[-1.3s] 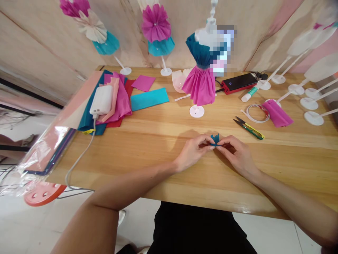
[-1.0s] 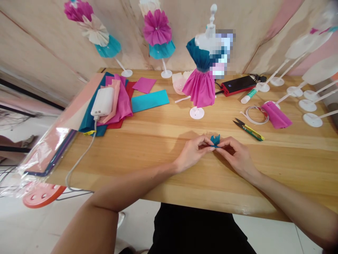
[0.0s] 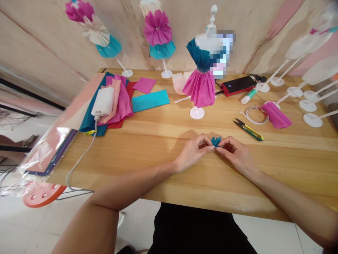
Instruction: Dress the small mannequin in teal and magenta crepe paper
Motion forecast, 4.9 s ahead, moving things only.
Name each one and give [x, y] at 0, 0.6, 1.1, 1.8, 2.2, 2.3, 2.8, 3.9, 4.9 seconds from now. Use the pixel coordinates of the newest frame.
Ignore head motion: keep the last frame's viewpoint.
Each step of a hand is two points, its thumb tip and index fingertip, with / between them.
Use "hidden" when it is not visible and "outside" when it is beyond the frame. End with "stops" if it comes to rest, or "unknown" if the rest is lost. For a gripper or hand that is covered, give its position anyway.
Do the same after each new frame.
small pleated teal crepe paper piece: [216, 142] [216, 142] [215, 145] [219, 151] [222, 158] [221, 159] [216, 144] stops
left hand: [215, 148]/[211, 147] [215, 148]/[212, 147] [214, 148]/[214, 144] [217, 154]/[216, 150] [218, 161]/[215, 154] [218, 160]/[214, 153] [214, 148]/[207, 145] [215, 148]/[215, 146] [216, 149]/[215, 147]
right hand: [218, 148]/[220, 148] [218, 149]/[221, 149] [218, 149]/[216, 146] [224, 146]/[219, 141] [226, 147]/[224, 145] [222, 153]/[221, 150] [223, 148]/[228, 144] [219, 150]/[219, 148] [219, 150]/[219, 148]

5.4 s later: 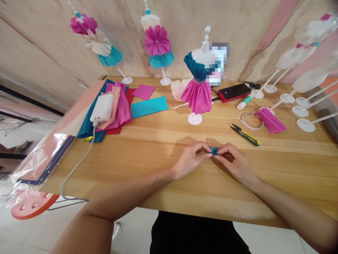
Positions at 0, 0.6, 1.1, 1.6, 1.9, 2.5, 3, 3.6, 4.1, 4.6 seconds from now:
small pleated teal crepe paper piece: [214, 151] [213, 152] [215, 154] [206, 145] [207, 148] [209, 150] [210, 152] [211, 152] [210, 153] [213, 156]
yellow and green thread snips: [246, 135] [246, 135] [246, 135] [243, 132] [232, 146] [224, 154] [223, 155] [222, 156] [222, 157] [235, 143]
left hand: [212, 155]/[211, 154] [213, 155]/[210, 149] [217, 160]/[214, 153] [207, 147]/[205, 146] [210, 152]/[209, 151] [212, 155]/[211, 153] [213, 156]/[212, 155] stops
right hand: [217, 157]/[218, 155] [216, 156]/[218, 149] [218, 157]/[219, 157] [248, 138]/[243, 133] [233, 147]/[224, 143] [221, 158]/[214, 150] [219, 158]/[214, 156] [218, 158]/[214, 155] [216, 158]/[215, 159] [229, 145]/[228, 144]

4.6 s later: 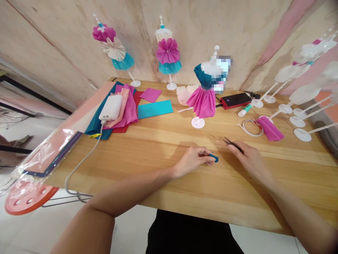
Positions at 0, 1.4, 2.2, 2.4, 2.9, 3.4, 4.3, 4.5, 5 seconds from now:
yellow and green thread snips: [236, 147] [246, 145] stops
left hand: [216, 159]/[214, 159] [216, 157]/[214, 156] [218, 170]/[212, 167] [219, 170]/[209, 168] [220, 169]/[204, 164] [221, 171]/[213, 162] [221, 169]/[214, 158] [221, 167]/[214, 158] [216, 158]/[215, 161]
right hand: [230, 149]/[229, 148] [216, 160]/[218, 160] [218, 165]/[216, 162] [219, 166]/[217, 164] [219, 166]/[212, 159] [219, 161]/[220, 162] [220, 160]/[220, 159] [220, 160]/[221, 159] [220, 161]/[218, 156]

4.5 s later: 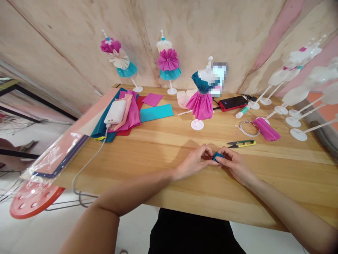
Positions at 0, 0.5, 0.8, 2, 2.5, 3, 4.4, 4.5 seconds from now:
left hand: [218, 164]/[212, 157] [214, 157]/[213, 160] [213, 154]/[211, 158] [218, 164]/[212, 155] [217, 162]/[213, 159] [213, 160]/[212, 161] stops
right hand: [217, 158]/[218, 157] [217, 160]/[216, 155] [219, 157]/[219, 157] [220, 153]/[220, 155] [218, 155]/[219, 157] [217, 158]/[213, 151] [216, 157]/[216, 158] [217, 156]/[216, 158]

